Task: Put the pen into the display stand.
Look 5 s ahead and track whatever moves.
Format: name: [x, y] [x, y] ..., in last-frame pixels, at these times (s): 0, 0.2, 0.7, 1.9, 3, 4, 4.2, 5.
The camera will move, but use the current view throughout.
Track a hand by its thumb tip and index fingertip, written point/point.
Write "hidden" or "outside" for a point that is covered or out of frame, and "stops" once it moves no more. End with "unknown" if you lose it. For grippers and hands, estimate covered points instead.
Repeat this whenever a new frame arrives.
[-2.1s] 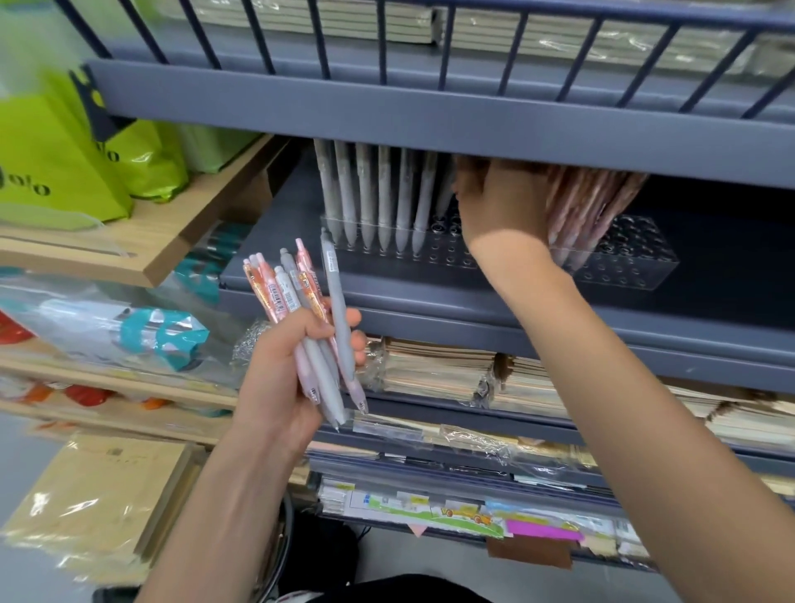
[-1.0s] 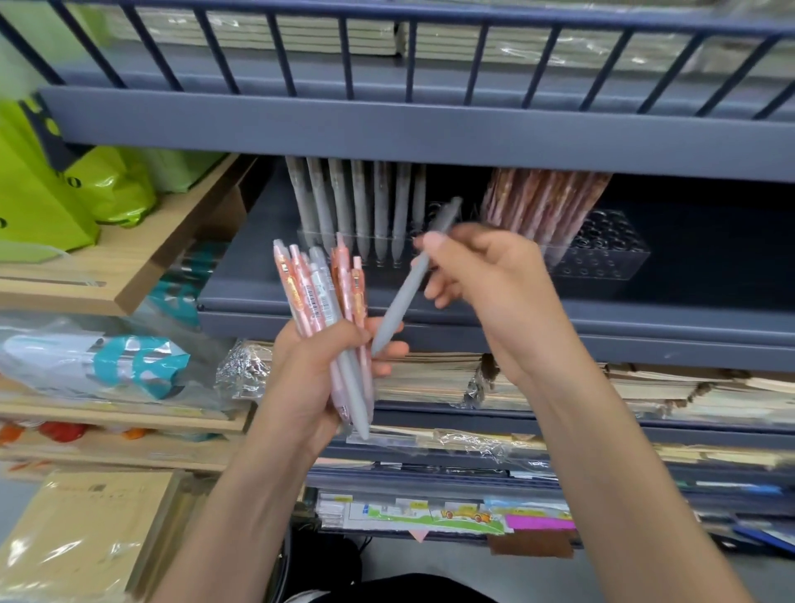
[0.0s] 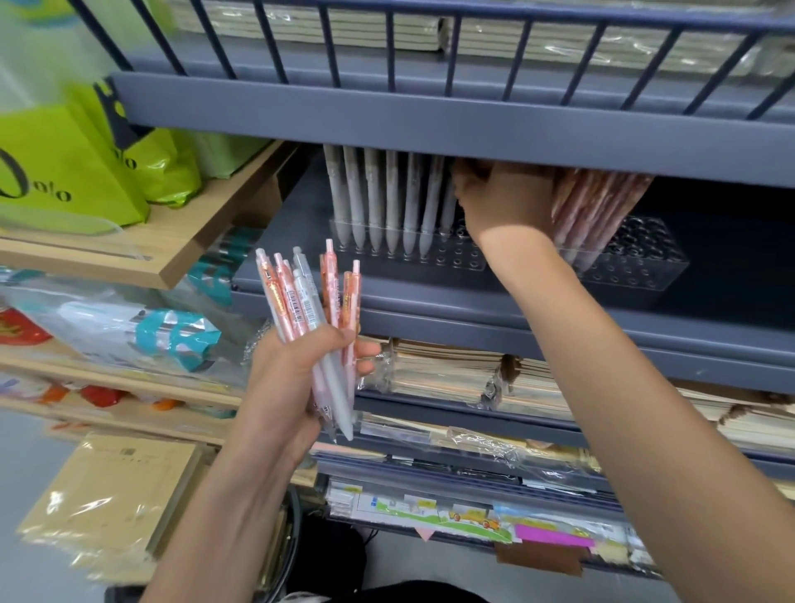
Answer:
bunch of pink and grey pens: [317, 336] [327, 335] [391, 338] [464, 333] [509, 347] [478, 340] [477, 338] [473, 332]
pink patterned pen: [352, 323] [364, 322] [462, 311] [618, 218] hidden hidden hidden hidden
pink patterned pen: [332, 298] [346, 297] [424, 300] [516, 299] [582, 332] hidden hidden hidden
grey pen: hidden hidden hidden hidden hidden [504, 319] [505, 316] [545, 289]
left hand: [354, 335]/[345, 313] [367, 332]/[356, 309] [432, 341]/[439, 328] [497, 331]/[493, 318] [560, 355]/[545, 337] [516, 334]/[520, 334] [519, 330]/[515, 330] [517, 330]/[499, 322]
right hand: [462, 150]/[473, 153] [440, 188]/[444, 210] [482, 262]/[479, 268] [657, 195]/[639, 203] [602, 290]/[593, 302] [682, 182]/[656, 198] [674, 178]/[649, 192] [576, 246]/[555, 248]

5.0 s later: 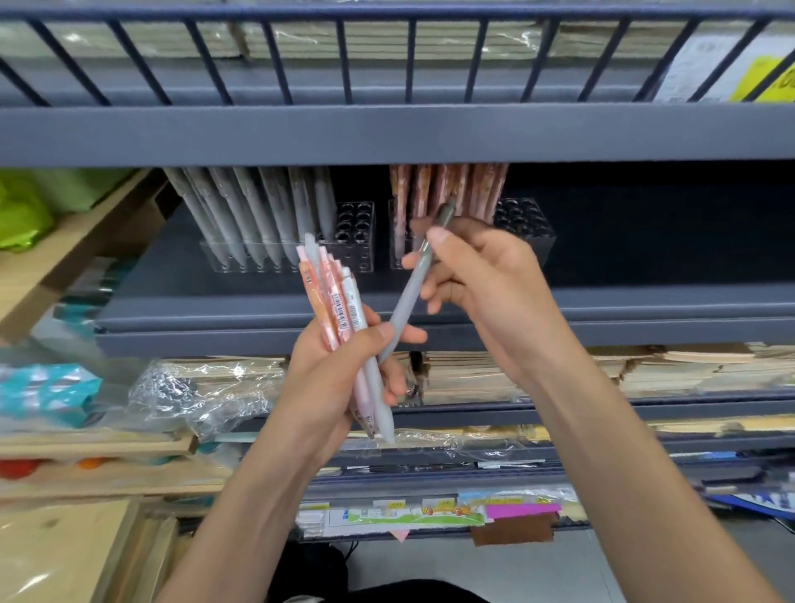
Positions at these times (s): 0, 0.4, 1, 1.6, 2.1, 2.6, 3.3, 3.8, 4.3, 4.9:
bunch of pink and grey pens: [348, 338] [255, 363] [169, 390] [192, 379] [206, 378] [274, 367] [237, 388] [201, 399] [209, 391] [315, 382]
grey pen: [414, 283] [361, 210] [318, 212] stops
white pen: [368, 357] [277, 378] [197, 406] [218, 396] [235, 399] [319, 362] [365, 191] [343, 194] stops
pink patterned pen: hidden hidden hidden hidden hidden hidden hidden hidden [245, 382] [385, 326]
white pen: hidden hidden [131, 369] [161, 352] [173, 349] [247, 339] [207, 364] [168, 376] [169, 373] [291, 356]
left hand: [389, 329]/[375, 324] [286, 325]/[278, 332] [204, 353]/[201, 363] [225, 352]/[213, 343] [235, 357]/[257, 356] [304, 351]/[319, 343] [270, 357]/[281, 387] [234, 365]/[254, 369] [245, 366]/[258, 363] [349, 365]/[370, 379]
right hand: [430, 238]/[412, 243] [383, 190]/[381, 191] [312, 175]/[335, 177] [320, 193]/[335, 192] [324, 199]/[317, 192] [332, 287]/[336, 292] [395, 204]/[379, 192] [351, 159]/[356, 180] [318, 205]/[319, 236] [416, 268]/[415, 288]

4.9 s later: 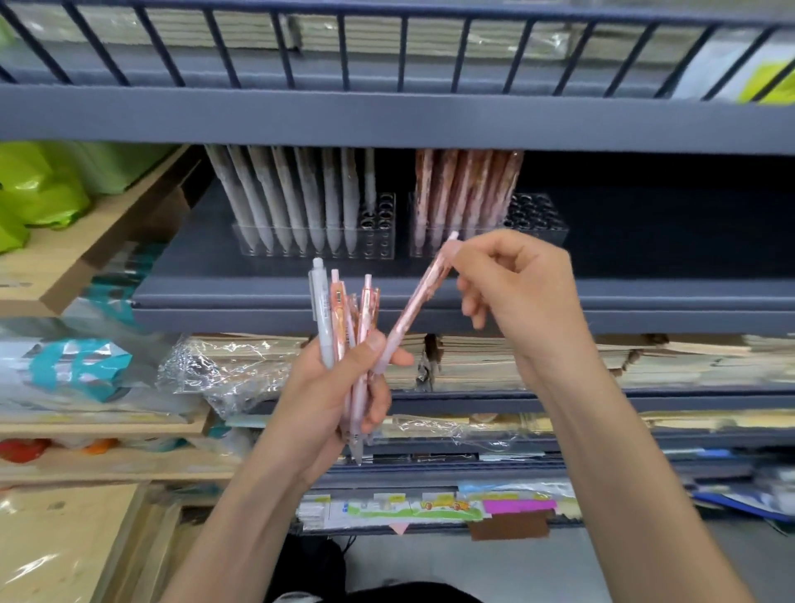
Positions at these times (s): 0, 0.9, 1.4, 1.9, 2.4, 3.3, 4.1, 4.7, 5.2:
bunch of pink and grey pens: [347, 354] [375, 341] [351, 348] [349, 342] [390, 325] [376, 327] [388, 334] [369, 354] [354, 356]
pink patterned pen: [416, 302] [528, 202] [511, 208] hidden hidden hidden hidden hidden hidden
pink patterned pen: hidden [396, 330] [380, 335] [385, 332] [456, 294] hidden hidden hidden hidden
pink patterned pen: hidden hidden hidden [370, 327] [412, 320] [397, 318] [439, 342] [586, 189] hidden
pink patterned pen: hidden hidden hidden [352, 325] [395, 313] [382, 314] [402, 333] [384, 341] [369, 343]
grey pen: hidden [370, 334] [345, 347] [343, 339] [383, 322] hidden [390, 344] [370, 364] [356, 365]
white pen: [325, 329] [357, 312] [328, 322] [327, 315] [371, 303] [364, 302] [378, 315] [353, 330] [335, 332]
left hand: [380, 338]/[396, 355] [405, 323]/[403, 354] [385, 323]/[399, 342] [382, 323]/[393, 343] [421, 313]/[436, 336] [407, 313]/[402, 329] [433, 350]/[431, 338] [381, 324]/[399, 324] [365, 322]/[380, 324]
right hand: [447, 249]/[446, 268] [550, 160]/[547, 176] [527, 164]/[533, 175] [402, 287]/[401, 293] [468, 274]/[460, 265] [555, 157]/[541, 150] [455, 306]/[452, 313] [652, 185]/[642, 166] [573, 141]/[559, 141]

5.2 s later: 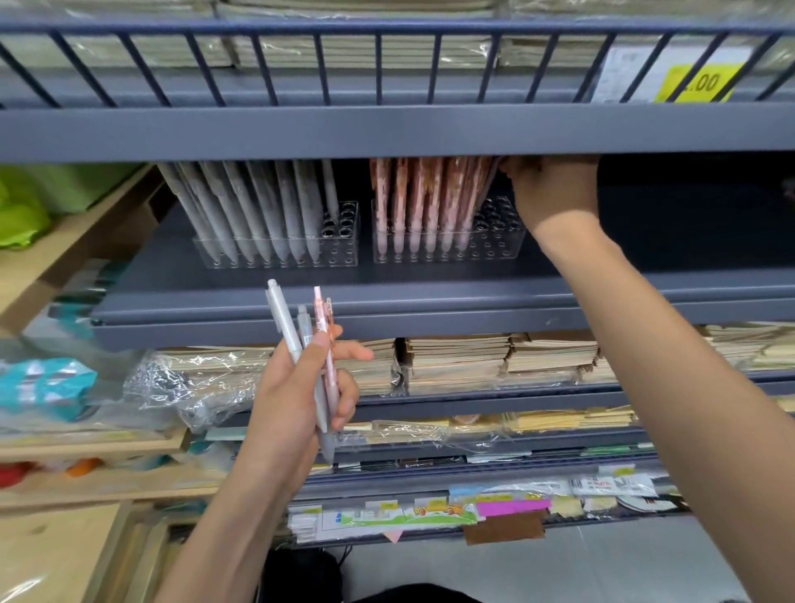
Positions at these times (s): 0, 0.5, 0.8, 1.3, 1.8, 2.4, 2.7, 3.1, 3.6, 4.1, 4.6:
bunch of pink and grey pens: [312, 364] [330, 366] [347, 372] [378, 371] [378, 356] [338, 332] [340, 328] [338, 336] hidden hidden hidden
pink patterned pen: [327, 351] [347, 353] [365, 355] [402, 363] [463, 287] [489, 197] hidden hidden hidden hidden hidden
grey pen: [314, 373] [335, 378] [351, 383] [385, 388] [381, 371] [343, 341] [343, 331] [345, 337] [380, 342] [399, 315] [333, 192]
white pen: [292, 341] [313, 345] [331, 346] [369, 345] [372, 332] [335, 315] [336, 313] [334, 317] [359, 326] [355, 331] [226, 336]
left hand: [321, 330]/[339, 331] [341, 331]/[353, 330] [358, 339]/[368, 335] [401, 348]/[406, 339] [399, 339]/[408, 346] [344, 314]/[376, 320] [346, 320]/[373, 320] [339, 318]/[369, 320] [383, 344]/[389, 340] [368, 345]/[387, 342] [227, 336]/[251, 332]
right hand: [520, 144]/[507, 145] [506, 151]/[499, 152] [507, 162]/[499, 162] [403, 327]/[405, 328] [472, 269]/[472, 254] [519, 176]/[502, 184] [502, 174]/[499, 179] [500, 172]/[494, 175] [407, 294]/[411, 299] [411, 296]/[405, 284] [356, 173]/[362, 183]

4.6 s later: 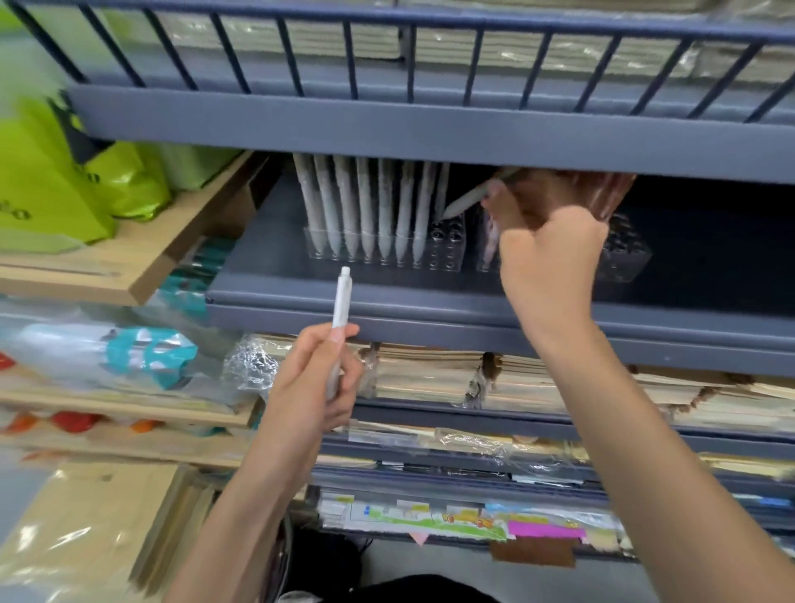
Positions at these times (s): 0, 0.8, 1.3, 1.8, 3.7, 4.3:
grey pen: [472, 198] [438, 202] [438, 201] [446, 200] hidden hidden
white pen: [338, 332] [334, 348] [346, 342] [411, 301] [441, 201] [437, 207]
left hand: [341, 333]/[360, 330] [324, 350]/[354, 348] [336, 365]/[347, 355] [401, 333]/[407, 317] [382, 305]/[384, 280] [322, 570]/[338, 581]
right hand: [498, 180]/[495, 190] [452, 158]/[459, 175] [454, 172]/[444, 214] [443, 284]/[428, 286] [460, 182]/[453, 214] outside

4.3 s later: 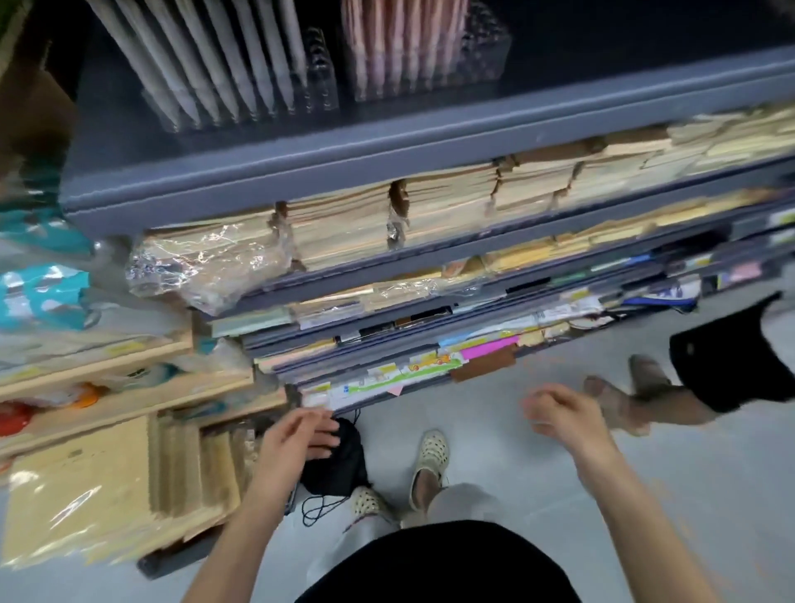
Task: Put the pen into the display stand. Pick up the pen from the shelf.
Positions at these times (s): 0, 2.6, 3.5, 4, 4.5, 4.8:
left hand: [314, 417]/[330, 419] outside outside unknown
right hand: [535, 404]/[525, 400] outside outside outside outside outside

